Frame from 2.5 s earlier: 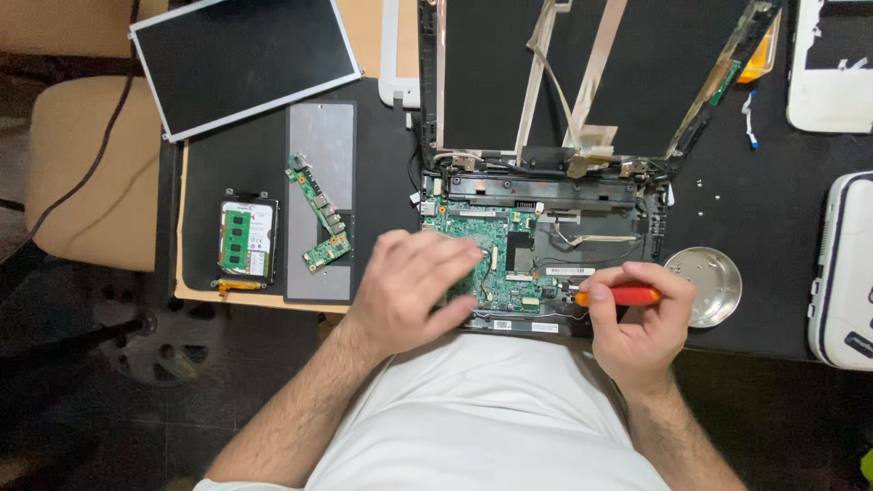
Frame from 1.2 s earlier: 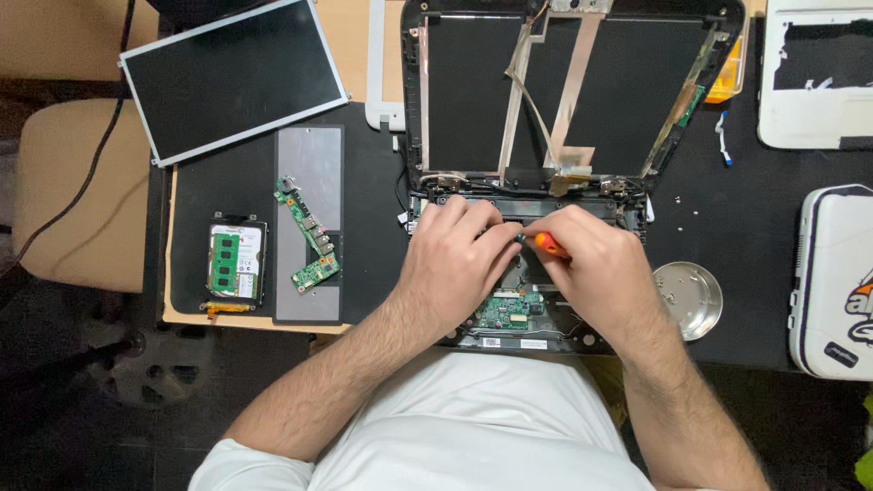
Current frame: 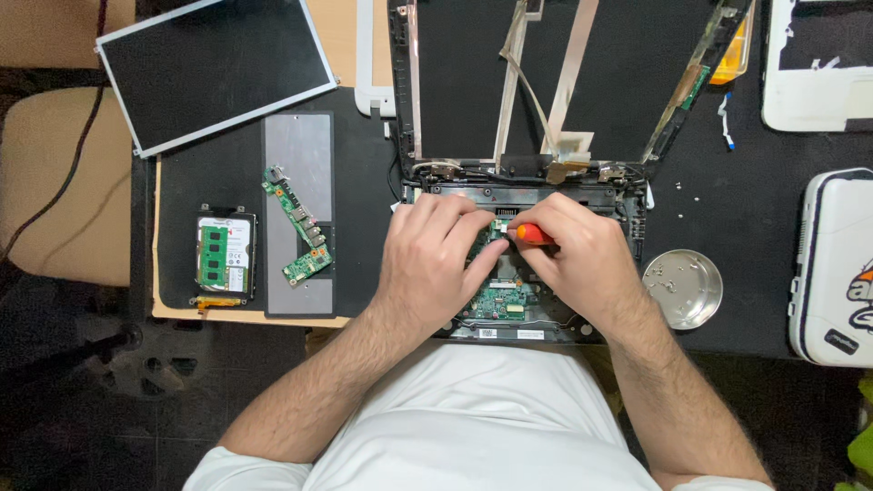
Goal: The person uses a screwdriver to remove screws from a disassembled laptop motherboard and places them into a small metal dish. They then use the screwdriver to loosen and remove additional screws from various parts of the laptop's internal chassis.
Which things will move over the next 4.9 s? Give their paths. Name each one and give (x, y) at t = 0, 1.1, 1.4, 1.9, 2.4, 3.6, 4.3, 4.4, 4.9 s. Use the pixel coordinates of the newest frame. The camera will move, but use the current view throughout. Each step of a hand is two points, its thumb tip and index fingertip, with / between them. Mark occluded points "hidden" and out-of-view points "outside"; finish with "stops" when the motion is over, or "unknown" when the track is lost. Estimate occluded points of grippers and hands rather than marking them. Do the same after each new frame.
red and orange screwdriver: (527, 233) (520, 227) (523, 227) (522, 230) (516, 231) (512, 227) (540, 251) (562, 271) (637, 360)
left hand: (503, 241)/(491, 220) (495, 256)/(483, 228) (494, 255)/(483, 228) (496, 256)/(484, 229) (496, 255)/(485, 229) (493, 253)/(482, 226) (468, 244)/(471, 245) (448, 256)/(449, 263) (410, 274)/(405, 284)
right hand: (522, 231)/(512, 226) (522, 233)/(519, 224) (522, 230)/(516, 225) (518, 234)/(516, 227) (519, 237)/(519, 223) (513, 231)/(513, 223) (533, 256)/(522, 247) (546, 277)/(535, 253) (613, 333)/(615, 345)

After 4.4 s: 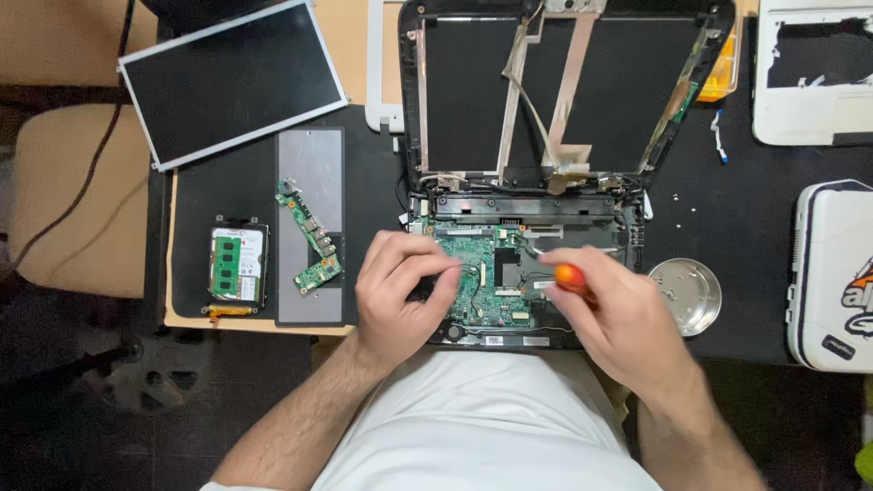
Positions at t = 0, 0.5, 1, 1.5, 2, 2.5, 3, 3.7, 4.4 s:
red and orange screwdriver: (566, 277) (641, 364) (611, 351) (610, 356) (609, 356) (609, 358) (608, 359) (607, 359) (595, 357)
left hand: (456, 262)/(457, 269) (419, 280)/(414, 290) (478, 330)/(469, 274) (473, 317)/(441, 252) (486, 320)/(443, 245) (477, 318)/(443, 265) (473, 298)/(444, 259) (470, 294)/(438, 257) (468, 287)/(444, 260)
right hand: (551, 283)/(540, 259) (617, 337)/(619, 350) (585, 315)/(597, 321) (583, 315)/(593, 321) (583, 316)/(593, 321) (585, 315)/(596, 323) (585, 314)/(593, 323) (583, 324)/(596, 330) (575, 326)/(586, 329)

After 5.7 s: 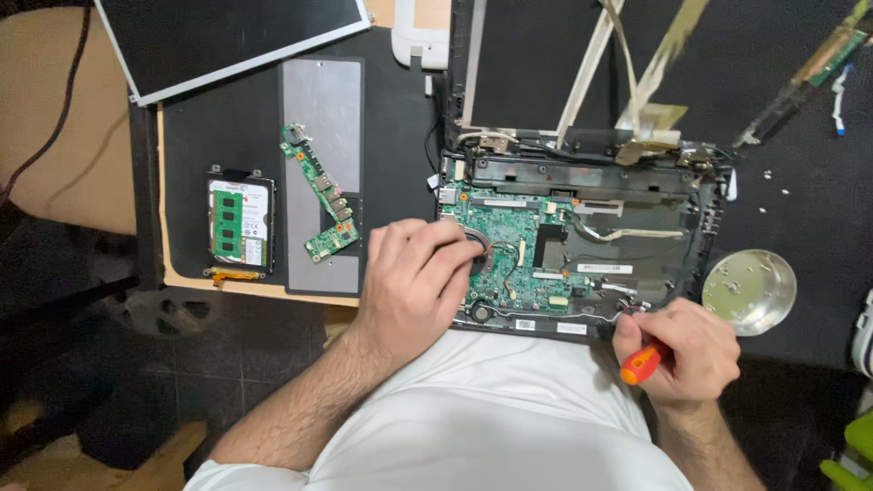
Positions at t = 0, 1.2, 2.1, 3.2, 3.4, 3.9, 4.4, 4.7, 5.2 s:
red and orange screwdriver: (644, 359) (645, 361) (655, 368) (660, 357) (632, 359) (621, 334) (624, 339) (663, 378) (698, 298)
left hand: (468, 254)/(476, 247) (548, 295)/(546, 264) (513, 268)/(510, 271) (588, 321)/(579, 294) (586, 317)/(579, 291) (594, 317)/(586, 292) (598, 309)/(603, 283) (585, 296)/(609, 274) (600, 322)/(596, 312)
right hand: (626, 316)/(639, 325) (627, 309)/(634, 316) (632, 318)/(640, 324) (640, 364)/(651, 350) (605, 359)/(620, 350) (597, 351)/(603, 337) (592, 362)/(603, 345) (644, 425)/(641, 375) (659, 285)/(711, 273)

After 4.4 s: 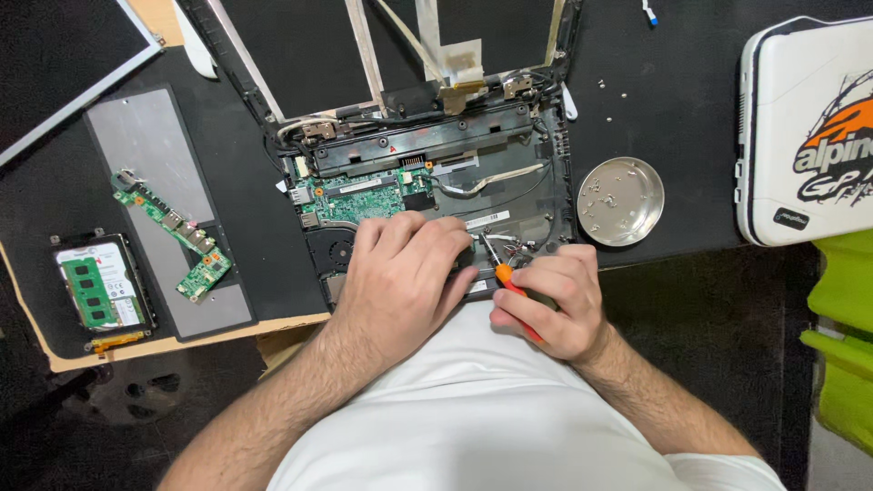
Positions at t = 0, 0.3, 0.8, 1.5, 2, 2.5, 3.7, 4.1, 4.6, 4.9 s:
red and orange screwdriver: (511, 285) (547, 312) (547, 225) (526, 229) (530, 238) (569, 234) (499, 259) stops
left hand: (472, 265)/(467, 238) (463, 256)/(470, 228) (470, 277)/(468, 268) (475, 283)/(470, 281) (475, 285)/(471, 279) (471, 286)/(465, 287) (466, 289)/(462, 286) (459, 287)/(454, 289) (454, 285)/(449, 293) (449, 286)/(448, 295)
right hand: (488, 316)/(494, 297) (536, 362)/(530, 315) (509, 225)/(551, 198) (489, 224)/(523, 218) (487, 229)/(523, 228) (536, 225)/(561, 224) (477, 225)/(476, 232) stops

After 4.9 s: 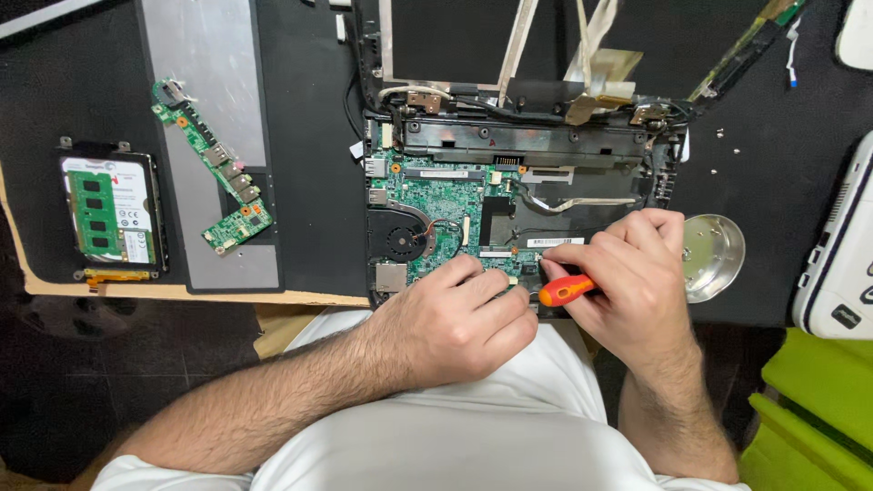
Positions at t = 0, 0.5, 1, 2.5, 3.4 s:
red and orange screwdriver: (570, 288) (566, 289) (570, 291) (572, 292) (632, 297)
left hand: (527, 314)/(514, 319) (521, 304)/(504, 325) (520, 306)/(501, 326) (519, 302)/(501, 323) (536, 302)/(529, 269)
right hand: (552, 251)/(550, 256) (547, 253)/(555, 259) (544, 256)/(550, 260) (544, 255)/(550, 255) (601, 290)/(617, 284)

